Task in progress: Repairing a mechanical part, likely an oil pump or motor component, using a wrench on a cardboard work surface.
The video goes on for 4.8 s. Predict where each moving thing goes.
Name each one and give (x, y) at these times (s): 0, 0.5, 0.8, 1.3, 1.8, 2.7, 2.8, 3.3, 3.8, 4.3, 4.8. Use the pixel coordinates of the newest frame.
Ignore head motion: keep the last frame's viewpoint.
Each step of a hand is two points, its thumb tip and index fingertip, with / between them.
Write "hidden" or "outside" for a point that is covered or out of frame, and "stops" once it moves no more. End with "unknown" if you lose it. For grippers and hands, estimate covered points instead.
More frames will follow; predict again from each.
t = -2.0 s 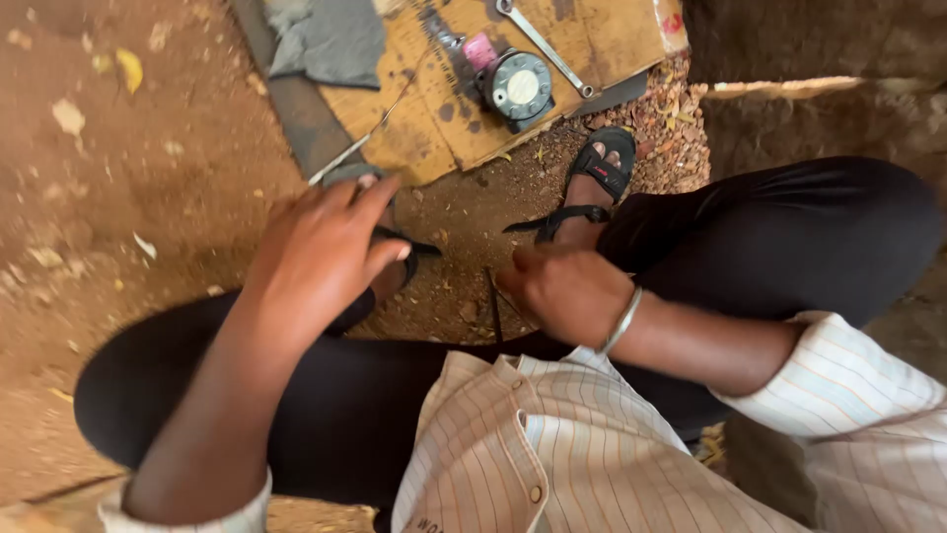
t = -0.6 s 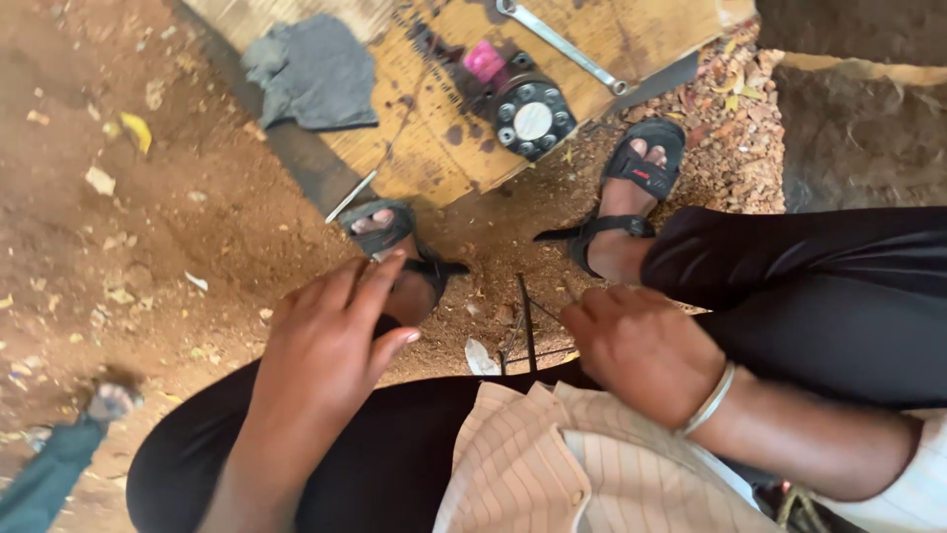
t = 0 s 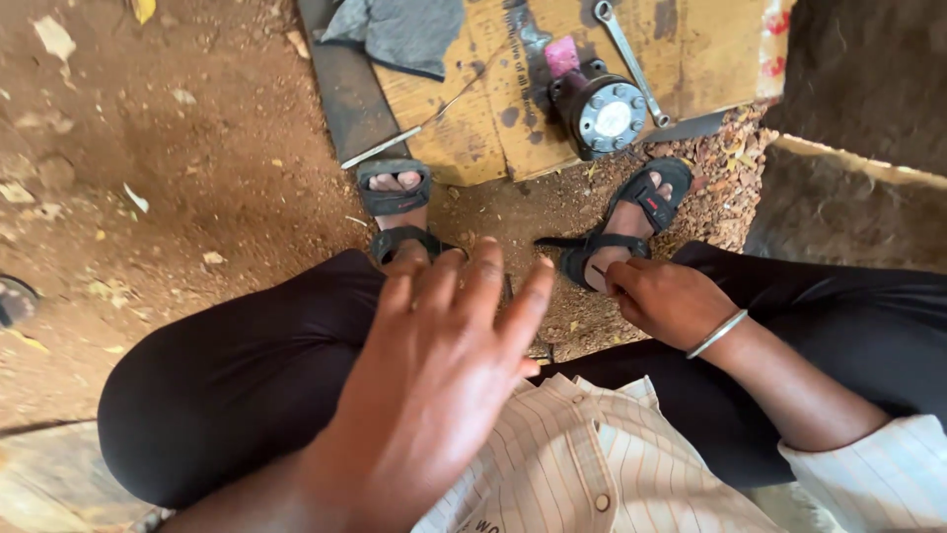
silver ring wrench: (630, 62) (630, 62) (630, 62) (630, 62) (630, 62) (630, 62) (630, 62) (630, 62) (630, 62) (665, 50) (715, 82)
pair of long dark bolts: (604, 274) (603, 282) (606, 293) (604, 277) (607, 246) (600, 234) (573, 241) (546, 215) hidden hidden hidden
left hand: (532, 359)/(539, 260) (513, 391)/(516, 290) (497, 367)/(508, 269) (495, 289)/(475, 210) (481, 231)/(460, 161) (467, 212)/(445, 151) (476, 226)/(452, 160) (498, 233)/(487, 230) (482, 219)/(466, 239) (449, 130)/(428, 137) (467, 46)/(420, 5)
right hand: (621, 300)/(618, 287) (609, 300)/(611, 285) (602, 305)/(598, 286) (611, 294)/(593, 266) (624, 261)/(607, 244) (614, 257)/(595, 239) (594, 270)/(574, 246) (556, 228)/(542, 205) (676, 77)/(685, 65) (677, 81)/(689, 65) (716, 84)/(704, 84)

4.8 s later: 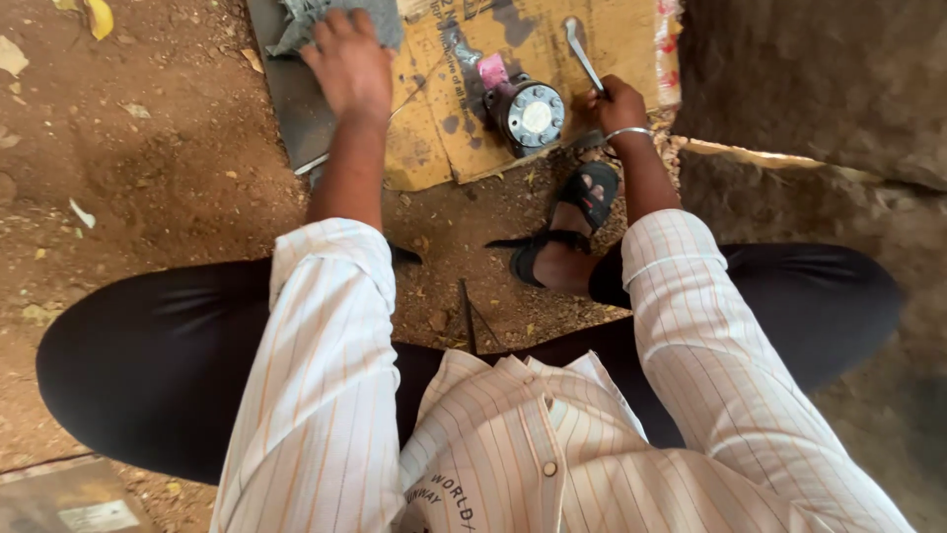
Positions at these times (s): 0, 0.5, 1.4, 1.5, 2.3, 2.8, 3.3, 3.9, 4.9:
silver ring wrench: (598, 86) (627, 110) (606, 120) (608, 131) (600, 145) (599, 104) (549, 190) (572, 168) (599, 102)
left hand: (392, 52)/(349, 16) (533, 160)/(543, 77) (513, 154)/(533, 87) (508, 149)/(535, 88) (498, 133)/(531, 81) (493, 128)/(529, 85) (506, 144)/(531, 81) (503, 131)/(530, 80) (506, 124)/(524, 83)
right hand: (601, 94)/(592, 95) (652, 75)/(619, 93) (557, 126)/(576, 126) (553, 128)/(574, 138) (553, 128)/(561, 136) (545, 131)/(571, 139) (543, 120)/(542, 167) (582, 99)/(572, 130) (546, 124)/(572, 120)

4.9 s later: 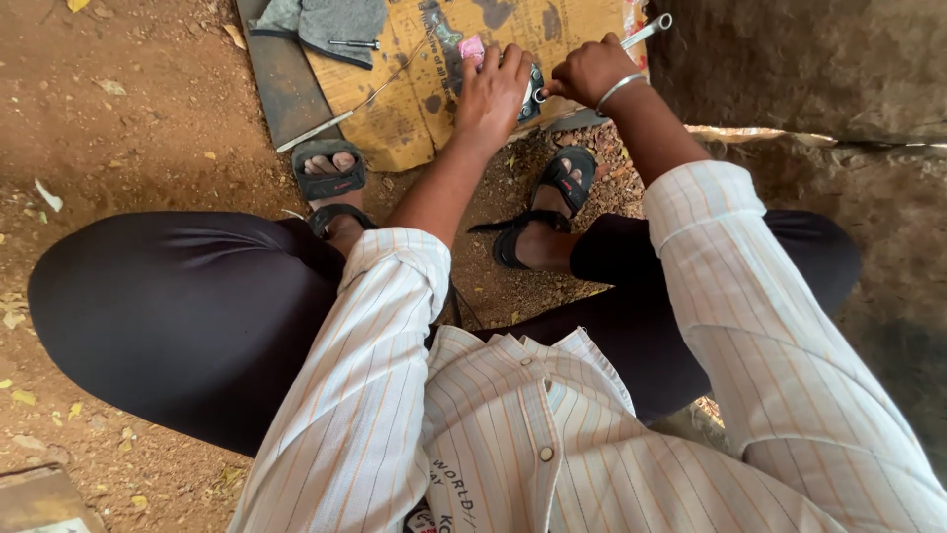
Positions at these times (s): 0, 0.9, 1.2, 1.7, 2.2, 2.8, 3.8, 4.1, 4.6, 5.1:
silver ring wrench: (604, 58) (531, 148) (600, 118) (607, 62) (515, 154) (603, 77) (537, 162) (535, 146) (609, 81) (608, 78)
left hand: (503, 93)/(521, 50) (498, 93)/(521, 49) (509, 117)/(521, 48) (510, 123)/(523, 49) (503, 91)/(521, 53) (492, 93)/(520, 48) (502, 113)/(519, 51) (498, 91)/(515, 49) (507, 123)/(522, 51) (519, 131)/(524, 57)
right hand: (542, 92)/(567, 88) (552, 113)/(529, 137) (567, 87)/(584, 120) (559, 86)/(587, 75) (538, 115)/(517, 138) (545, 99)/(584, 97) (545, 98)/(532, 131) (559, 99)/(536, 127) (543, 96)/(578, 100) (546, 104)/(575, 99)

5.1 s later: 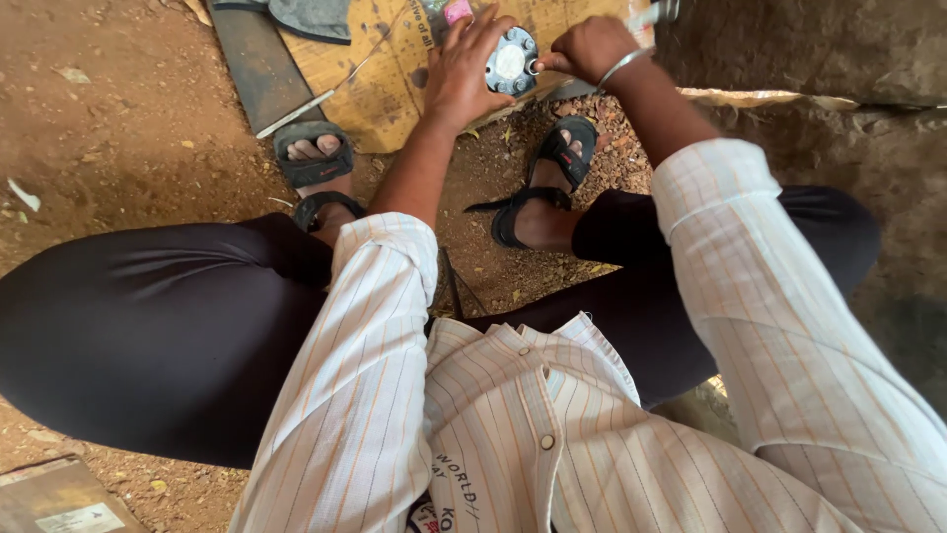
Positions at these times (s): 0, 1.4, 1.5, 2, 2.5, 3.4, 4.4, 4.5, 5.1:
silver ring wrench: (604, 38) (601, 41) (595, 87) (564, 114) (586, 31) (546, 136) (599, 40) (611, 44) (563, 112)
right hand: (538, 71)/(569, 63) (532, 71)/(559, 69) (532, 64)/(554, 92) (558, 46)/(557, 91) (536, 74)/(559, 54) (535, 63)/(529, 101) (538, 71)/(571, 63) (542, 73)/(572, 70) (554, 44)/(556, 84)

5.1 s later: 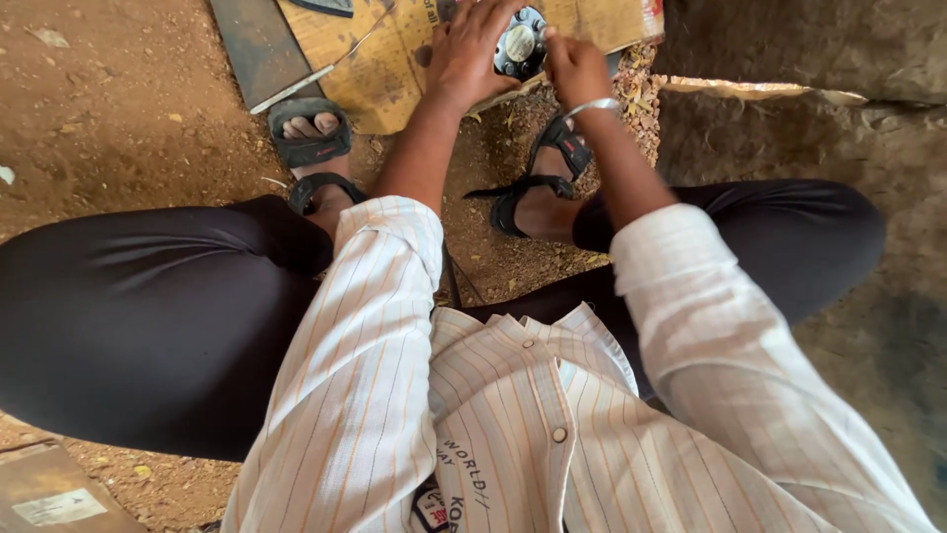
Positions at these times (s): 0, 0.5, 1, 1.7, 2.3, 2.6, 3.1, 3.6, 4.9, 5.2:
silver ring wrench: (564, 96) (605, 15) (566, 111) (623, 31) (621, 45) (609, 78) (605, 80) (582, 99) stops
right hand: (559, 24)/(558, 67) (545, 55)/(572, 39) (547, 45)/(548, 84) (544, 51)/(577, 54) (544, 58)/(576, 63) (546, 52)/(568, 76) (546, 49)/(566, 77) (544, 44)/(559, 78) stops

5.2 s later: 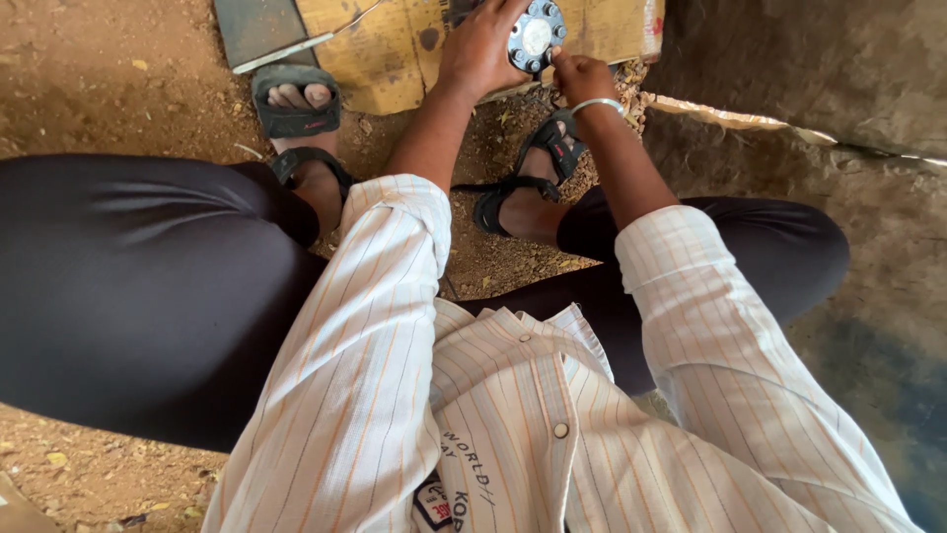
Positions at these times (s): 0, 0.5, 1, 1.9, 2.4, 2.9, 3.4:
silver ring wrench: (574, 110) (610, 39) (603, 47) (618, 46) (624, 48) stops
right hand: (556, 47)/(559, 82) outside/(595, 7) (555, 31)/(571, 13) (562, 30)/(577, 19) stops

